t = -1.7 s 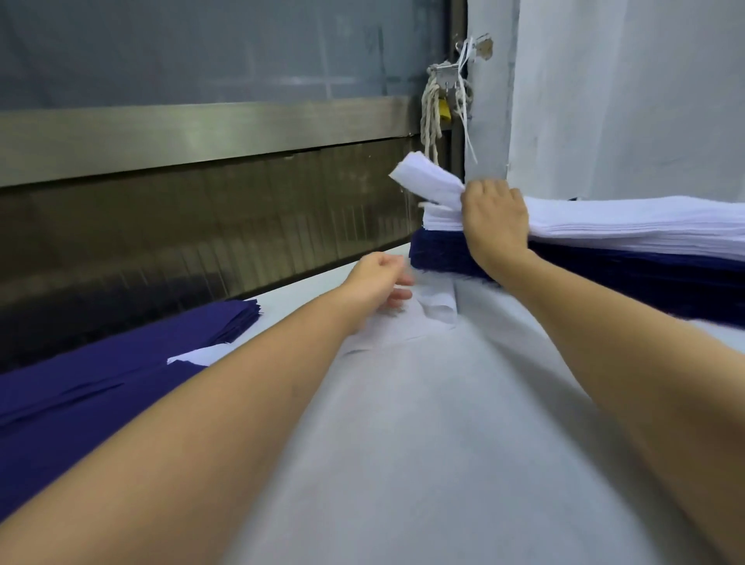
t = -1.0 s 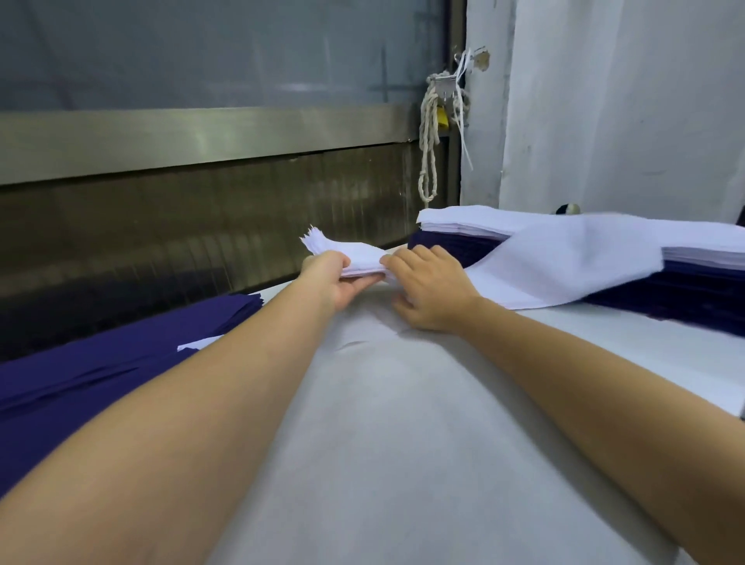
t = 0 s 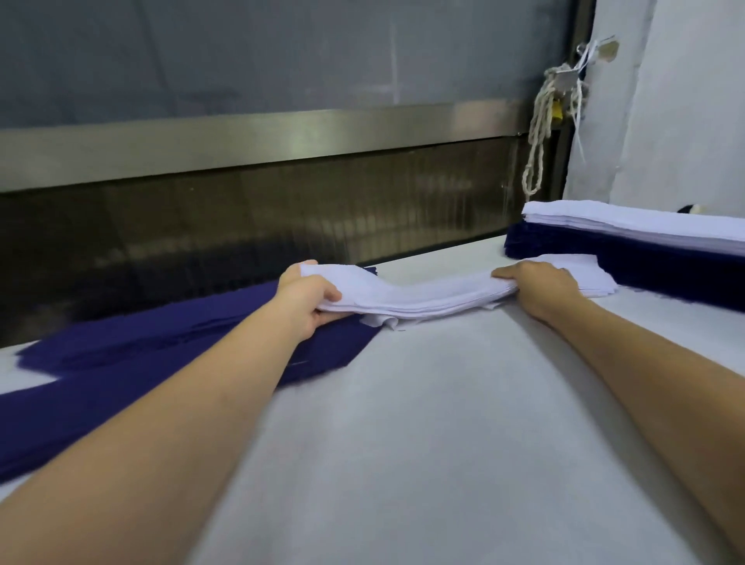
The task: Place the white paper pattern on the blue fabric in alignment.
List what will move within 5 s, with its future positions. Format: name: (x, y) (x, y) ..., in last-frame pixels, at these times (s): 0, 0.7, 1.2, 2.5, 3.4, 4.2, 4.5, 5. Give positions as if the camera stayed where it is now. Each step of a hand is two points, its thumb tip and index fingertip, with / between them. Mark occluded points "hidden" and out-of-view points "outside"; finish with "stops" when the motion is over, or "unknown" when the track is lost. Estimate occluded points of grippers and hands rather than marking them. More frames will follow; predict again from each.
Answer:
stack of white pattern pieces: (452, 295) (433, 309) (462, 293) stops
blue fabric piece: hidden hidden (252, 297) (238, 298) (229, 295) (225, 402) (230, 418) (233, 428)
left hand: (337, 301)/(329, 268) (315, 311)/(311, 297) (214, 301)/(202, 296) (201, 315)/(209, 307) (123, 310)/(129, 304) (97, 474)/(139, 432) (101, 490)/(148, 443) (118, 489)/(155, 436)
right hand: (524, 285)/(492, 271) (416, 292)/(416, 298) (332, 271)/(349, 271) (282, 287)/(285, 284) (330, 256)/(319, 256) (402, 344)/(382, 354) (381, 349)/(350, 363) (349, 369)/(347, 378)

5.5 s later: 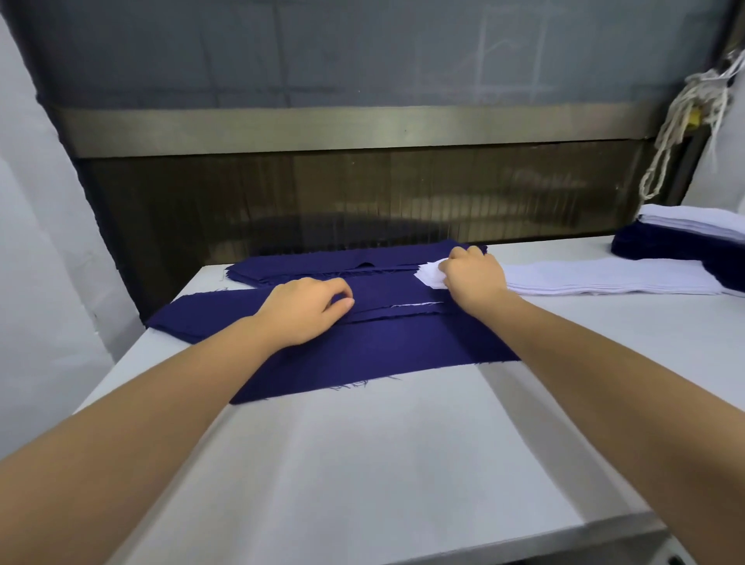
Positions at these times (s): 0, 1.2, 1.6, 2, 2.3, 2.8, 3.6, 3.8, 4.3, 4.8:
left hand: (351, 294)/(351, 293) (424, 243)/(434, 221) (425, 246)/(428, 247) (423, 240)/(431, 243) (418, 251)/(430, 248) (434, 250)/(436, 246) (457, 267)/(463, 261) (455, 257)/(443, 279) (449, 226)/(450, 226) (432, 222)/(432, 223)
right hand: (461, 277)/(449, 269) (437, 241)/(431, 246) (434, 239)/(433, 245) (448, 251)/(443, 256) (450, 253)/(449, 267) (442, 249)/(439, 254) (475, 242)/(472, 246) (492, 220)/(489, 228) (461, 241)/(458, 239) (604, 263)/(588, 256)

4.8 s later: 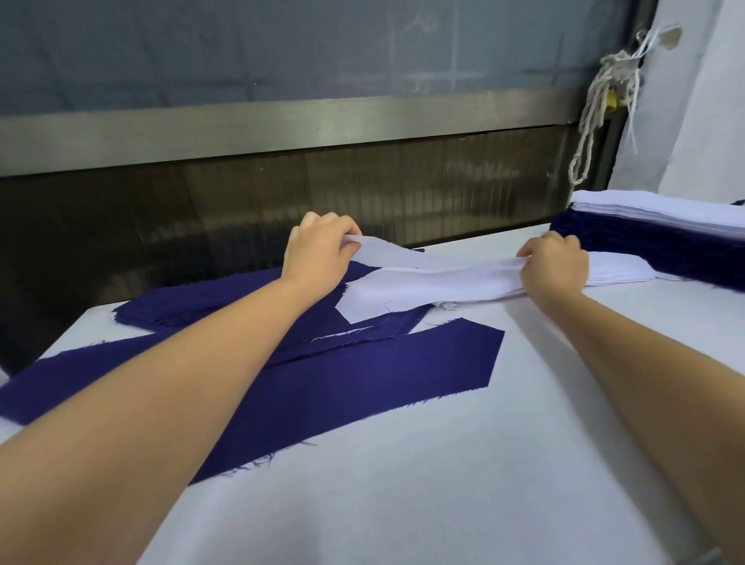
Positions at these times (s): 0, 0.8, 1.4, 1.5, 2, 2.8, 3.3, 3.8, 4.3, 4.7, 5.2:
white paper pattern: (489, 267) (393, 261) (327, 284) (324, 289) (303, 373) (294, 392) (295, 390) (298, 390) (298, 397) stops
left hand: (353, 233)/(354, 234) (248, 260)/(253, 258) (126, 298)/(140, 291) (108, 305)/(124, 301) (97, 396)/(83, 415) (96, 429)/(77, 441) (88, 438)/(89, 440) (88, 439)/(96, 433) (99, 411)/(114, 382) (218, 349)/(226, 335) (297, 326)/(297, 312)
right hand: (541, 259)/(526, 252) (512, 235)/(500, 227) (480, 231)/(492, 234) (480, 235)/(488, 237) (464, 319)/(475, 319) (456, 339)/(486, 328) (460, 337)/(472, 321) (461, 335)/(472, 320) (432, 294)/(432, 275) (394, 313)/(382, 294) (396, 273)/(396, 282)

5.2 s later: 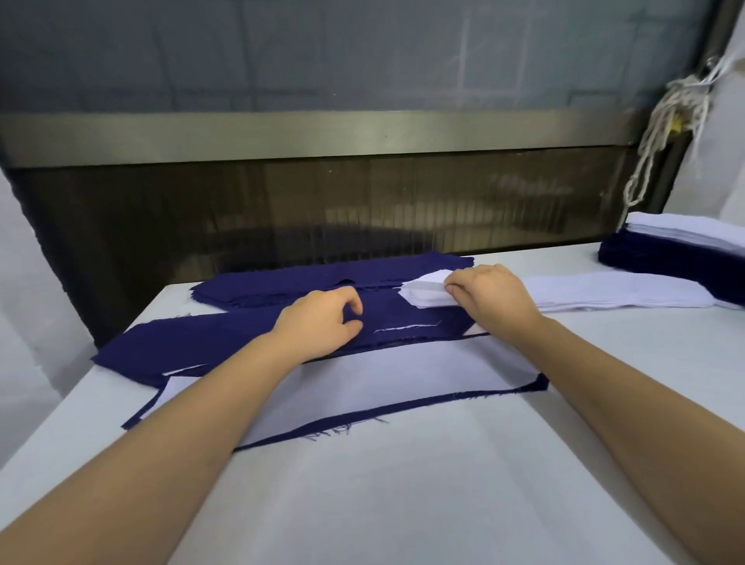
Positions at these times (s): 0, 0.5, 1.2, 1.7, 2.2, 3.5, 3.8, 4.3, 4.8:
white paper pattern: (561, 288) (560, 285) (406, 294) (361, 300) (356, 324) (360, 348) (358, 374) (355, 377) (356, 385)
left hand: (360, 317)/(360, 305) (401, 273)/(407, 275) (260, 305)/(275, 295) (177, 309)/(184, 313) (159, 323)/(173, 340) (169, 338)/(177, 354) (181, 359)/(176, 376) (196, 365)/(190, 368) (192, 401)/(198, 384)
right hand: (454, 277)/(451, 286) (442, 281)/(437, 275) (536, 280)/(525, 282) (524, 270)/(534, 281) (529, 278)/(526, 290) (527, 316)/(531, 312) (526, 332)/(533, 328) (515, 334)/(538, 340) (523, 344)/(536, 344)

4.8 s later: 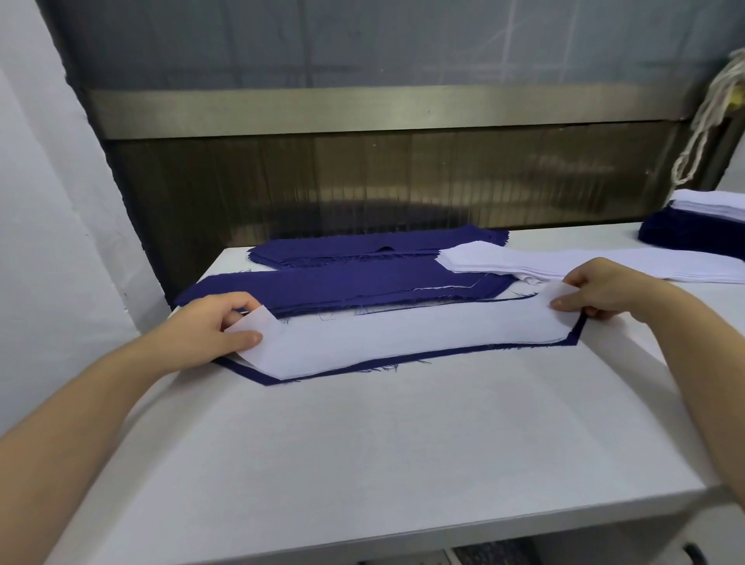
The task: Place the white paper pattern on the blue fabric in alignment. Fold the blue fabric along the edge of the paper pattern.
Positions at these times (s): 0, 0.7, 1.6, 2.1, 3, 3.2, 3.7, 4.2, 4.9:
blue fabric piece: hidden (375, 241) (375, 241) (376, 240) (383, 236) (382, 227) (388, 251) (401, 310) (400, 306)
left hand: (259, 336)/(264, 323) (260, 342)/(275, 314) (272, 297)/(277, 298) (284, 247)/(282, 253) (291, 238)/(291, 236) (287, 230)/(286, 223) (283, 221)/(283, 196) (268, 317)/(285, 286) (267, 288)/(262, 287)
right hand: (553, 309)/(566, 309) (550, 307)/(565, 303) (500, 258)/(493, 260) (485, 221)/(489, 225) (484, 216)/(478, 206) (491, 214)/(494, 201) (521, 223)/(521, 213) (555, 278)/(549, 275) (567, 269)/(562, 269)

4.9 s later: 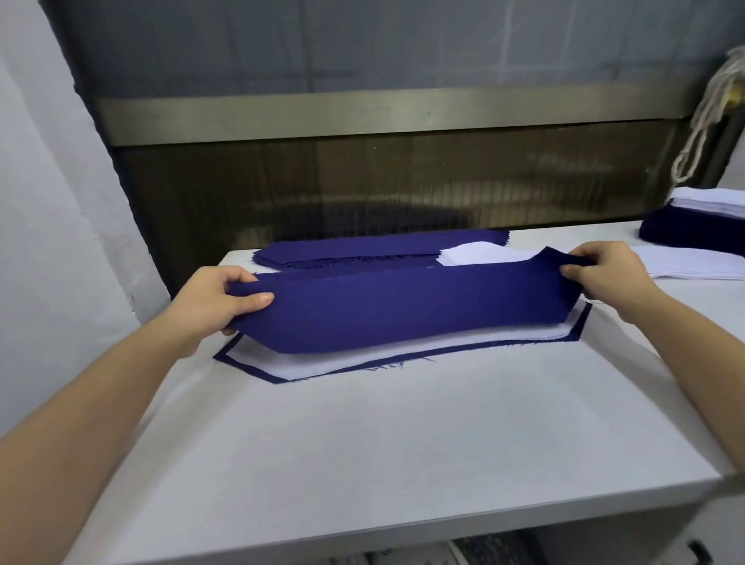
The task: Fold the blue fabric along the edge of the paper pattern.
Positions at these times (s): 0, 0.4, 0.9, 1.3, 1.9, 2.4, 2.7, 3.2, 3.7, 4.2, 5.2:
blue fabric piece: (402, 358) (401, 359) (401, 361) (400, 363) (370, 313) hidden hidden hidden hidden hidden hidden
blue fabric piece: (402, 305) (398, 329) (397, 330) (398, 332) (368, 277) (349, 282) (369, 279) stops
blue fabric piece: (382, 245) (382, 245) (382, 245) (382, 245) (382, 245) (382, 245) (382, 245) (382, 245) (380, 243) (387, 238) (383, 218)
left hand: (271, 289)/(266, 288) (278, 329)/(272, 318) (275, 335)/(276, 314) (272, 337)/(275, 329) (243, 270)/(238, 261) (227, 281)/(233, 272) (242, 269)/(252, 265) (309, 242)/(298, 243) (314, 245)/(307, 252) (319, 252)/(312, 252) (317, 219)/(308, 221)
right hand: (566, 267)/(562, 267) (559, 294)/(563, 295) (547, 298)/(560, 291) (550, 302)/(558, 302) (523, 252)/(525, 249) (480, 254)/(480, 243) (494, 234)/(490, 235) (474, 232)/(485, 231) (476, 236)/(473, 235) (472, 236)/(462, 223) (487, 200)/(493, 203)

